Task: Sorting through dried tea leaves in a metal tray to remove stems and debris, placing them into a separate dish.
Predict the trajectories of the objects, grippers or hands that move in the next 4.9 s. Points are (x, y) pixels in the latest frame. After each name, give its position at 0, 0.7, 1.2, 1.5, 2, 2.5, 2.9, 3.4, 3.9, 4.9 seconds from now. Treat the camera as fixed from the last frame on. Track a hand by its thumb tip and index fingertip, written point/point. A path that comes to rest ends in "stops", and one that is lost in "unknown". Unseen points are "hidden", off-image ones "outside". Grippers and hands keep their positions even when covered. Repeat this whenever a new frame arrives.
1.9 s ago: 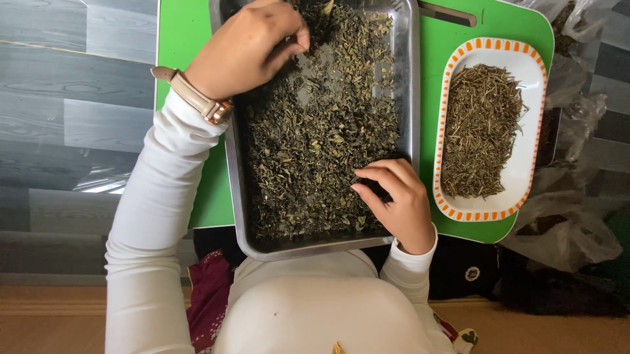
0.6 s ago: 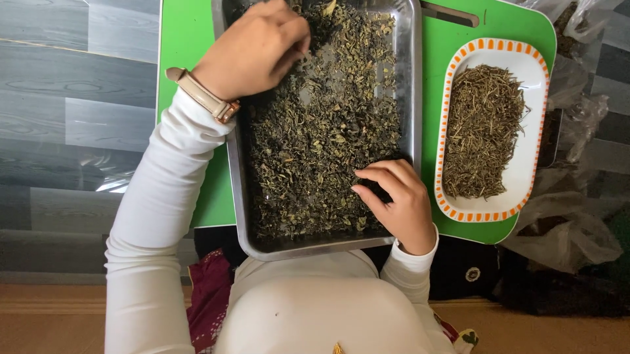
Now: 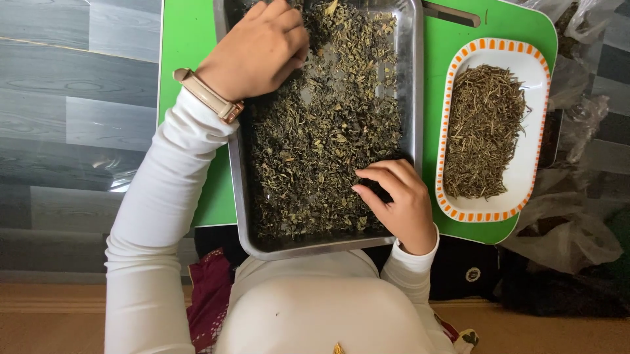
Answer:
small tea stem: hidden hidden hidden hidden hidden hidden hidden (363, 158) (359, 187) hidden
left hand: (301, 61)/(295, 56) (299, 54)/(306, 54) (307, 66)/(303, 61) (303, 56)/(299, 58) (302, 59)/(313, 55) (305, 63)/(312, 68) (296, 50)/(303, 65) (360, 162)/(366, 126) (361, 192)/(380, 159) (309, 63)/(327, 84)
right hand: (354, 185)/(358, 173) (355, 185)/(359, 174) (354, 185)/(359, 173) (354, 185)/(358, 173) (354, 185)/(358, 173) (353, 185)/(358, 173) (354, 185)/(359, 173) (387, 178)/(394, 173) (357, 187)/(361, 183) (388, 184)/(395, 175)

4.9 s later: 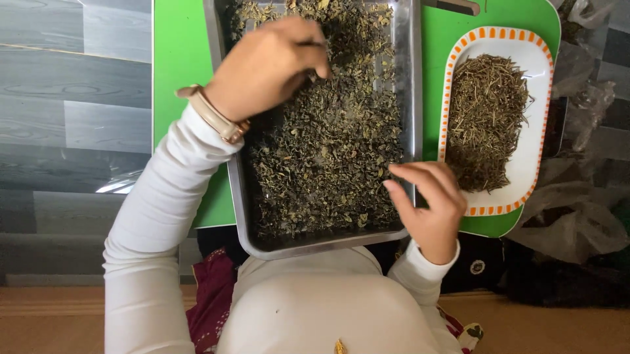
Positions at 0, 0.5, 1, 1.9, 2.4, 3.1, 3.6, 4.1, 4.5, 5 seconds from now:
small tea stem: hidden hidden hidden hidden (317, 88) (322, 93) (350, 187) (353, 189) (399, 179) (451, 167)
left hand: (302, 58)/(322, 79) (310, 105)/(325, 101) (289, 58)/(298, 44) (305, 112)/(304, 115) (308, 88)/(319, 85) (321, 98)/(311, 98) (345, 186)/(341, 191) (352, 193)/(344, 194) (319, 94)/(323, 102) (277, 148)/(303, 52)
right hand: (387, 179)/(395, 170) (362, 174)/(364, 163) (359, 175)/(362, 164) (359, 176)/(362, 163) (360, 176)/(361, 163) (359, 176)/(360, 164) (350, 190)/(350, 185) (355, 188)/(357, 189) (459, 180)/(445, 184) (455, 167)/(460, 164)

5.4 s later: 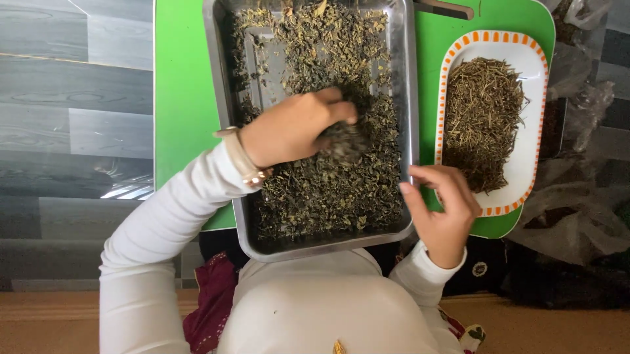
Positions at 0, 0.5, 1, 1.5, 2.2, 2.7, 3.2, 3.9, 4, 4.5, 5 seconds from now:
dried tea leaves: (325, 152) (323, 141) (324, 141) (327, 147) (324, 151) (330, 152) (327, 158) (337, 162) (331, 166) (323, 168) (330, 172)
left hand: (330, 135)/(349, 125) (307, 57)/(297, 58) (298, 56)/(314, 60) (307, 126)/(329, 92) (273, 47)/(278, 57) (311, 79)/(280, 10) (344, 82)/(371, 41) (292, 144)/(316, 134) (278, 118)/(292, 102) (274, 85)/(283, 63) (311, 187)/(312, 153)
right hand: (404, 181)/(413, 172) (359, 182)/(365, 175) (362, 182)/(363, 174) (362, 181)/(359, 175) (360, 185)/(363, 175) (359, 184)/(362, 173) (357, 184)/(362, 172) (355, 184)/(356, 172) stops

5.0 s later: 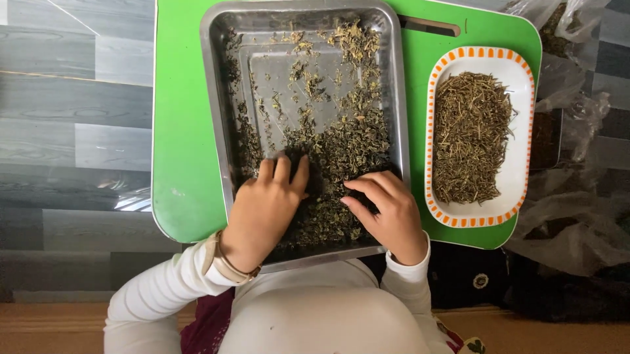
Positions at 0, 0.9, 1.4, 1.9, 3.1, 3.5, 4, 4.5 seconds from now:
small tea stem: hidden hidden (331, 99) (360, 184) (473, 165) hidden hidden hidden
left hand: (302, 197)/(303, 163) (339, 98)/(337, 96) (320, 98)/(333, 95) (350, 181)/(361, 184) (350, 160)/(365, 139) (335, 150)/(338, 149) (345, 141)/(355, 142) (329, 164)/(339, 152)
right hand: (344, 195)/(345, 185) (341, 197)/(345, 185) (341, 197)/(345, 184) (359, 189)/(365, 182) (477, 165)/(479, 165) (416, 170)/(420, 166) (389, 175)/(390, 170) (376, 174)/(377, 169)

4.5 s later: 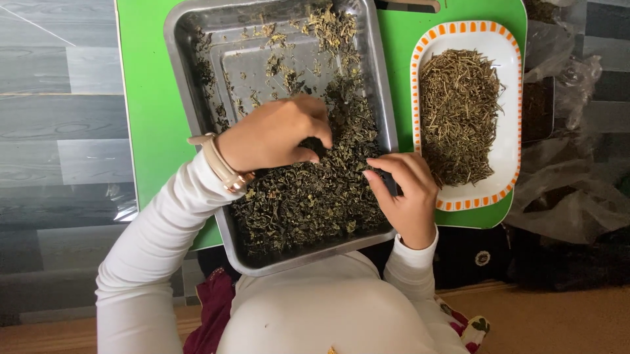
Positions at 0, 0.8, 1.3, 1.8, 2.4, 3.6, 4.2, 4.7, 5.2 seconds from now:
left hand: (319, 161)/(328, 148) (329, 144)/(334, 142) (320, 147)/(340, 148) (308, 177)/(329, 148) (292, 137)/(294, 121) (297, 166)/(304, 129) (263, 100)/(267, 98) (280, 77)/(269, 30) (320, 179)/(340, 143)

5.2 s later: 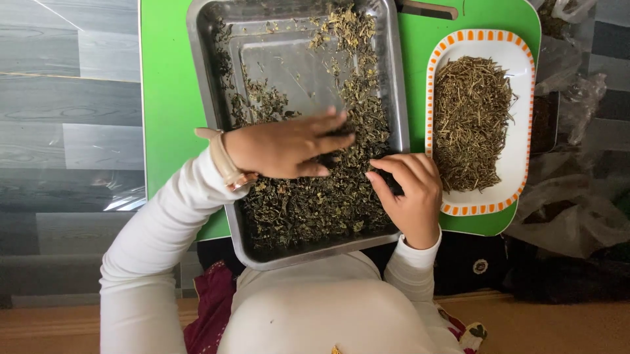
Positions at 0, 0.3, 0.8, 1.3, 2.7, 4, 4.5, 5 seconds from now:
dried tea leaves: (315, 189) (314, 181) (316, 182) (313, 180) (310, 182) (318, 199) (318, 168) (311, 184)
left hand: (330, 176)/(352, 141) (296, 98)/(281, 77) (280, 129)/(263, 110) (274, 105)/(281, 83) (312, 87)/(286, 24) (372, 154)/(372, 153) (348, 235)/(350, 226) (308, 31)/(310, 30)
right hand: (368, 170)/(373, 159) (368, 169)/(371, 162) (368, 171)/(371, 164) (367, 172)/(371, 165) (366, 171)/(371, 166) (365, 175)/(371, 167) (380, 179)/(382, 190) (369, 174)/(376, 176)

